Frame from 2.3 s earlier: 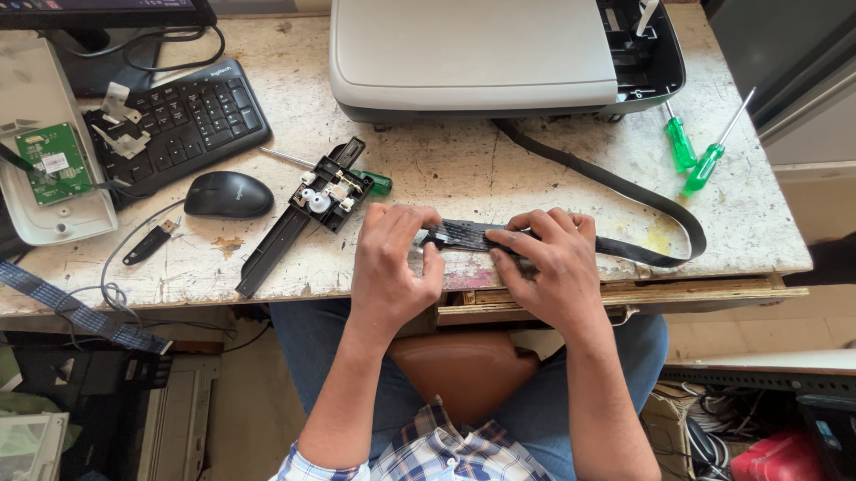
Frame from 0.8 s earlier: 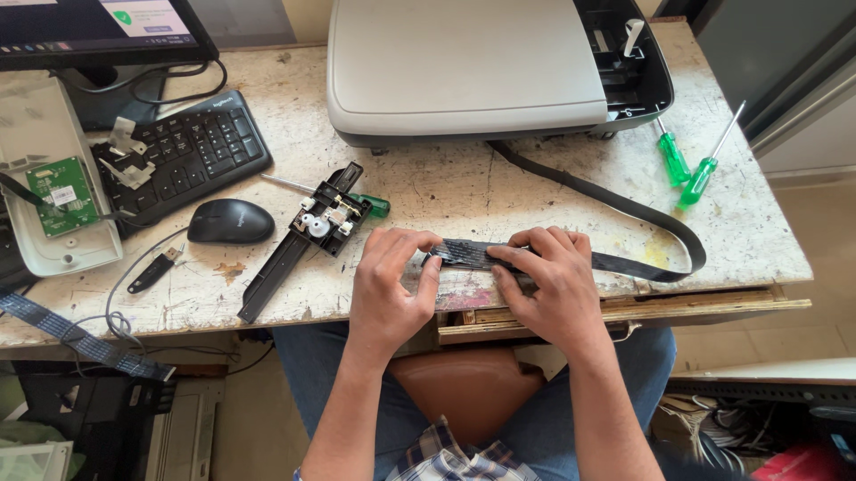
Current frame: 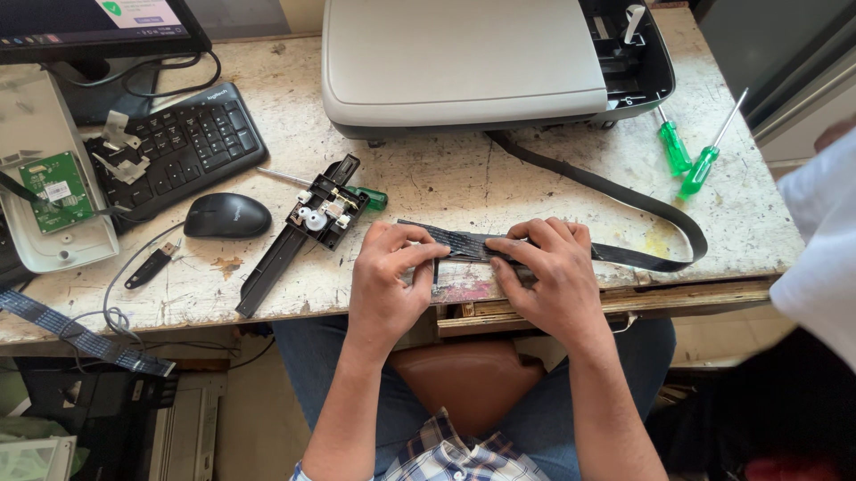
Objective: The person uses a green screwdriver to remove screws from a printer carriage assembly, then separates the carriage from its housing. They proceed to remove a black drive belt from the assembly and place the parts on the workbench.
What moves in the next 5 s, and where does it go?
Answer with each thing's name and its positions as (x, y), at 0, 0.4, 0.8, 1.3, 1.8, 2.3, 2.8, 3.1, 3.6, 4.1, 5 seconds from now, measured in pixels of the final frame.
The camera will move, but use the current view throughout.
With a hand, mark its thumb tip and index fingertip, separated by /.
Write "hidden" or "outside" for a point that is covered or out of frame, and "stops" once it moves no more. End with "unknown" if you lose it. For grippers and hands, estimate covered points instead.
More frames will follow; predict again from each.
black flat ribbon cable: (655, 263) (654, 262) (656, 266) (659, 267) (656, 266) (652, 263) (653, 262) (633, 261) (634, 268) (670, 201) (590, 186)
black plastic cable guide bracket: (475, 250) (476, 251) (485, 249) (491, 248) (491, 251) (486, 250) (492, 241) (502, 246) stops
left hand: (428, 261)/(446, 248) (411, 250)/(419, 221) (417, 246)/(407, 195) (427, 254)/(428, 214) (450, 263)/(440, 231) (455, 266)/(443, 240) (491, 305)/(490, 257) stops
right hand: (495, 262)/(491, 244) (496, 260)/(493, 242) (512, 247)/(513, 221) (519, 244)/(524, 218) (533, 253)/(541, 223) (508, 257)/(503, 237) (534, 266)/(513, 225) (642, 252)/(647, 236) (627, 273)/(647, 239) (592, 273)/(585, 263) (566, 222)/(549, 214)

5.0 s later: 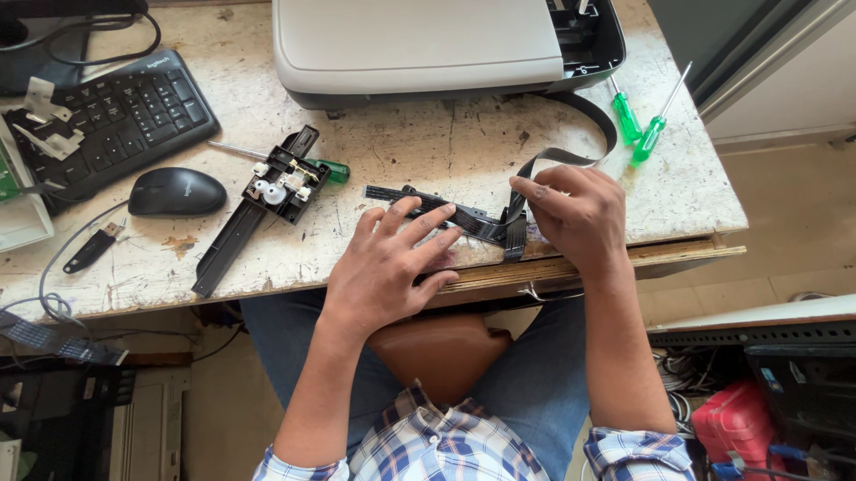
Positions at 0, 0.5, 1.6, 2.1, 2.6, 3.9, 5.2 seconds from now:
black flat ribbon cable: (551, 154) (551, 150) (533, 149) (531, 149) (535, 149) (550, 166) (555, 147)
black plastic cable guide bracket: (465, 218) (467, 218) (473, 222) (477, 228) (480, 227) (469, 216) (494, 220)
left hand: (453, 278)/(455, 231) (455, 281)/(451, 234) (471, 296)/(472, 227) (491, 272)/(470, 216) (490, 272)/(479, 224) (475, 271)/(464, 264) (476, 217)/(470, 208)
right hand: (529, 191)/(511, 184) (530, 197)/(517, 186) (520, 220)/(510, 201) (523, 221)/(509, 200) (524, 222)/(514, 200) (535, 220)/(534, 211) (523, 226)/(532, 168)

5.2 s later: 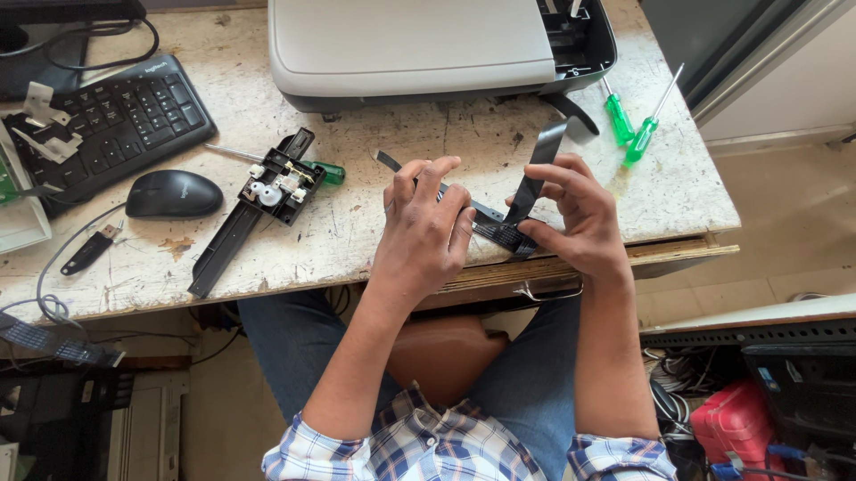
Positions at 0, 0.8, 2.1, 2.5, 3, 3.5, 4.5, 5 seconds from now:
black flat ribbon cable: (546, 147) (543, 150) (512, 154) (510, 161) (531, 175) (554, 189) (542, 200) (618, 160)
left hand: (469, 217)/(463, 208) (470, 217)/(464, 209) (463, 210)/(461, 175) (395, 191)/(393, 162) (389, 207)/(370, 180) (447, 216)/(423, 207) (449, 217)/(428, 158) (445, 207)/(432, 168)
right hand: (516, 226)/(524, 168) (512, 233)/(526, 170) (517, 204)/(522, 189) (519, 204)/(524, 194) (532, 216)/(540, 211) (548, 226)/(557, 221) (529, 254)/(537, 244) (532, 235)/(525, 216)

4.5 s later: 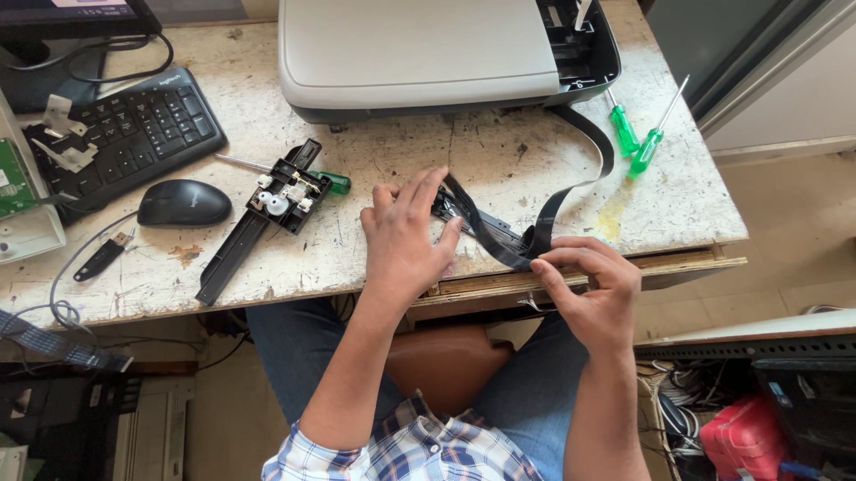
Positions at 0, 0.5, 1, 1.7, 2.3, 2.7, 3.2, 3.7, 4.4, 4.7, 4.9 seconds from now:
black flat ribbon cable: (550, 211) (626, 173) (628, 189) (656, 199) (632, 198) (630, 193) (634, 204) (623, 205) (626, 202) stops
black plastic cable guide bracket: (490, 227) (502, 225) (490, 229) (469, 231) stops
left hand: (458, 227)/(439, 169) (454, 217)/(442, 179) (442, 220)/(433, 179) (413, 201)/(413, 180) (399, 192)/(398, 165) (402, 192)/(403, 167) (395, 185)/(393, 166) (395, 185)/(392, 165) (395, 187)/(394, 165) (402, 192)/(403, 178) (404, 196)/(410, 194)
right hand: (537, 264)/(546, 254) (541, 246)/(534, 227) (471, 187)/(475, 166) (453, 191)/(456, 190) (423, 189)/(428, 188) (421, 191)/(428, 190) (423, 200)/(419, 183) (427, 206)/(438, 187) (438, 207)/(436, 179) (442, 209)/(442, 185) (447, 211)/(454, 195)

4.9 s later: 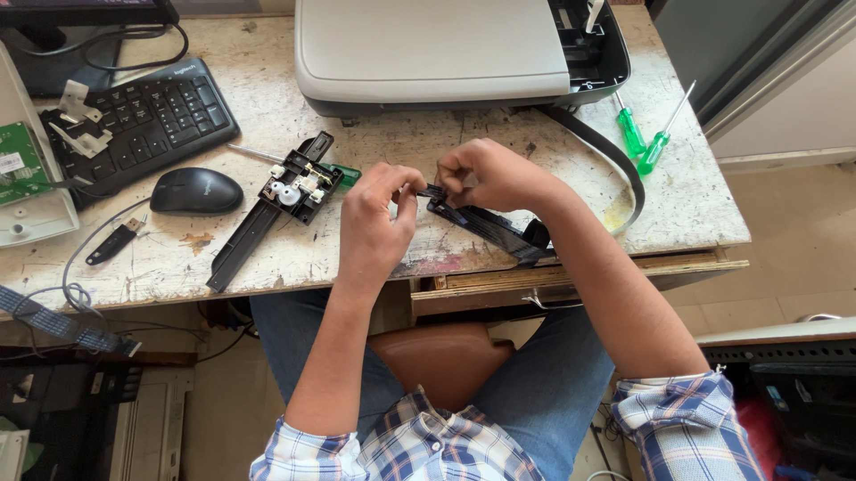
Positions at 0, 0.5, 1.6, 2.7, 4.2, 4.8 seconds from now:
black flat ribbon cable: (638, 198) (624, 203) stops
left hand: (414, 189)/(421, 187) (430, 216)/(408, 181) (435, 208)/(428, 179) (419, 205)/(410, 181) stops
right hand: (456, 206)/(464, 191) (456, 204)/(452, 196) (453, 206)/(468, 185) (453, 206)/(469, 184) (453, 206)/(462, 171) (448, 209)/(450, 175)

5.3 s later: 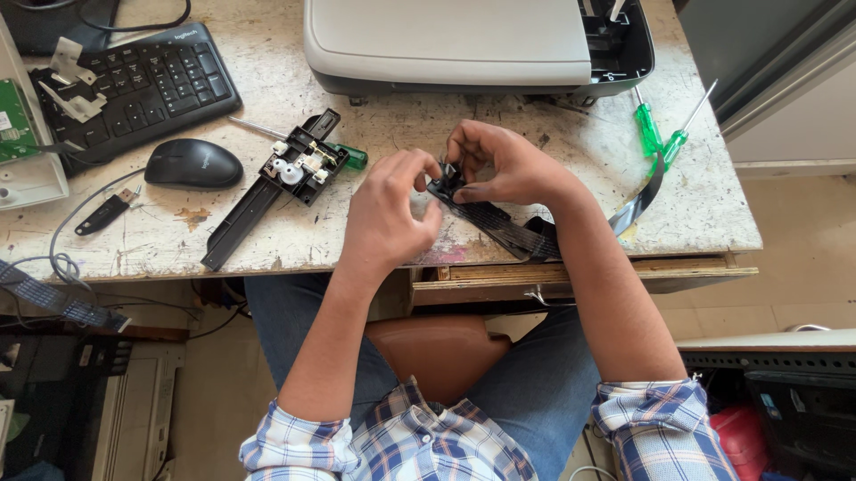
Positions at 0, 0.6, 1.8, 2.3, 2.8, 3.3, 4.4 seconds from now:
left hand: (436, 202)/(433, 178) (433, 189)/(423, 185) (434, 187)/(434, 181) (431, 189)/(435, 176) (447, 198)/(440, 180) (432, 190)/(419, 192) (432, 196)/(426, 197)
right hand: (453, 200)/(454, 163) (458, 201)/(449, 156) (470, 161)/(458, 123) (464, 181)/(447, 133) (464, 192)/(442, 136) stops

